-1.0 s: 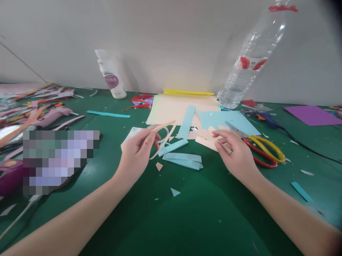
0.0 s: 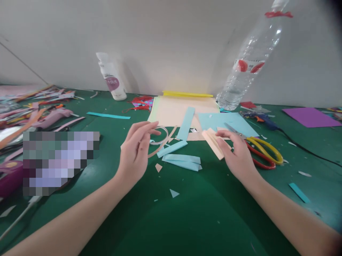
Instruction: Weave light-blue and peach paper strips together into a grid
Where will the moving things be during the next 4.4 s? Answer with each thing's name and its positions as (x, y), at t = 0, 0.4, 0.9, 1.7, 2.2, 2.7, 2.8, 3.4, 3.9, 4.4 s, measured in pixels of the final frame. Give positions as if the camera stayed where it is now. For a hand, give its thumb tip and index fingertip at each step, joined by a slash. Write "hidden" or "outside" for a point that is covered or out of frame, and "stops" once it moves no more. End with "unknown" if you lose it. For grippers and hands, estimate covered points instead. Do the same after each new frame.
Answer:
folded peach paper strip: (165, 139) (182, 158) (188, 159) (183, 160) (180, 147) (170, 142) (165, 137) (165, 134) (170, 145) (173, 149)
folded light-blue paper strip: (182, 158) (182, 158) (182, 158) (182, 158) (182, 158) (186, 151) (192, 156) (208, 131) (208, 134) (212, 133)
folded light-blue paper strip: (173, 148) (173, 148) (173, 148) (173, 148) (173, 148) (173, 148) (173, 148) (175, 143) (175, 138) (175, 138)
left hand: (148, 134)/(161, 125) (167, 152)/(183, 147) (172, 156)/(186, 152) (171, 151)/(184, 143) (169, 146)/(169, 146) (164, 142)/(162, 140) (159, 138)/(156, 135) (157, 137)/(154, 132) (156, 136)/(158, 131) (163, 142)/(168, 142)
right hand: (219, 139)/(217, 135) (199, 170)/(200, 172) (200, 177)/(189, 168) (202, 163)/(199, 163) (200, 163)/(197, 156) (203, 157)/(200, 152) (208, 153)/(205, 148) (213, 150)/(217, 139) (213, 151)/(212, 144) (218, 150)/(216, 144)

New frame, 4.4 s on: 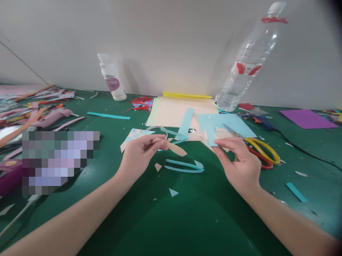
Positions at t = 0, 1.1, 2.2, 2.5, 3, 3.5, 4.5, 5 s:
folded peach paper strip: (172, 147) (162, 154) (186, 166) (180, 162) (172, 137) (178, 142) (179, 143) (180, 145)
folded light-blue paper strip: (209, 132) (206, 147) (192, 159) (192, 158) (210, 137) (208, 138) (201, 141) (203, 143)
left hand: (163, 141)/(167, 141) (159, 138)/(160, 127) (181, 168)/(186, 161) (179, 161)/(182, 161) (161, 139)/(163, 141) (167, 145)/(170, 142) (168, 146)/(171, 146) (166, 145)/(169, 144)
right hand: (216, 148)/(214, 143) (224, 147)/(222, 143) (199, 172)/(191, 173) (199, 169)/(192, 172) (230, 139)/(228, 135) (231, 142)/(229, 137) (224, 147)/(222, 143) (225, 146)/(223, 142)

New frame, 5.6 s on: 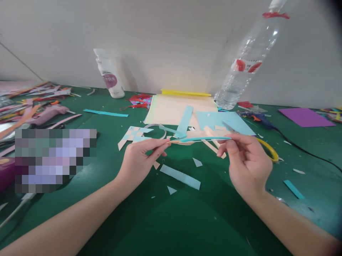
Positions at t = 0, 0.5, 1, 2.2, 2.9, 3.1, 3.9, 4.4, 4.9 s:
right hand: (229, 142)/(227, 137) (227, 143)/(226, 138) (225, 145)/(223, 139) (226, 145)/(223, 141) (227, 144)/(223, 140) (226, 144)/(223, 140) (224, 145)/(222, 140) (225, 145)/(223, 140) (224, 147)/(220, 141)

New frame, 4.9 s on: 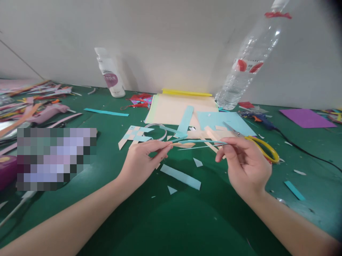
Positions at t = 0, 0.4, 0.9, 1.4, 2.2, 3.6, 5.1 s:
folded peach paper strip: (181, 146) (182, 146) (190, 159) (191, 151) (191, 153) (198, 162) (202, 160)
folded light-blue paper strip: (199, 142) (199, 145) (195, 151) (191, 159) (174, 165) (173, 181) (178, 181)
left hand: (169, 149)/(173, 146) (169, 149)/(173, 145) (177, 157)/(183, 156) (174, 154)/(181, 152) (173, 147)/(179, 145) (175, 146)/(185, 154) (182, 157)/(184, 158)
right hand: (225, 147)/(221, 142) (223, 149)/(220, 143) (211, 163)/(205, 161) (212, 163)/(206, 163) (200, 158)/(198, 157) (204, 161)/(203, 165) (198, 161)/(198, 176)

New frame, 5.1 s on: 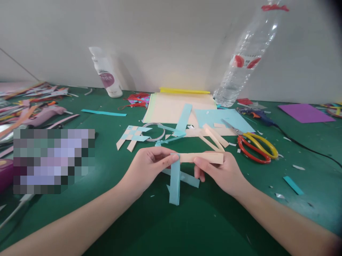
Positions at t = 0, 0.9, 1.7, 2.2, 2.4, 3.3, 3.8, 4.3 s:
folded peach paper strip: (199, 158) (176, 129) (149, 125) (193, 156) (194, 165) (198, 189) stops
folded light-blue paper strip: (175, 180) (163, 157) (157, 151) (162, 168) (161, 171) (163, 181) stops
folded light-blue paper strip: (184, 177) (182, 176) (188, 151) (200, 141) (204, 138) (204, 153) (203, 155) (202, 156)
left hand: (179, 155)/(181, 156) (158, 134)/(160, 137) (148, 128)/(152, 133) (167, 143)/(169, 146) (170, 147)/(173, 149) (179, 163)/(183, 162) stops
right hand: (195, 159)/(195, 174) (189, 184)/(187, 175) (199, 155)/(198, 150) (211, 140)/(214, 133) (217, 134)/(218, 131) (216, 135)/(213, 136) (215, 135)/(213, 146) (215, 135)/(216, 151)

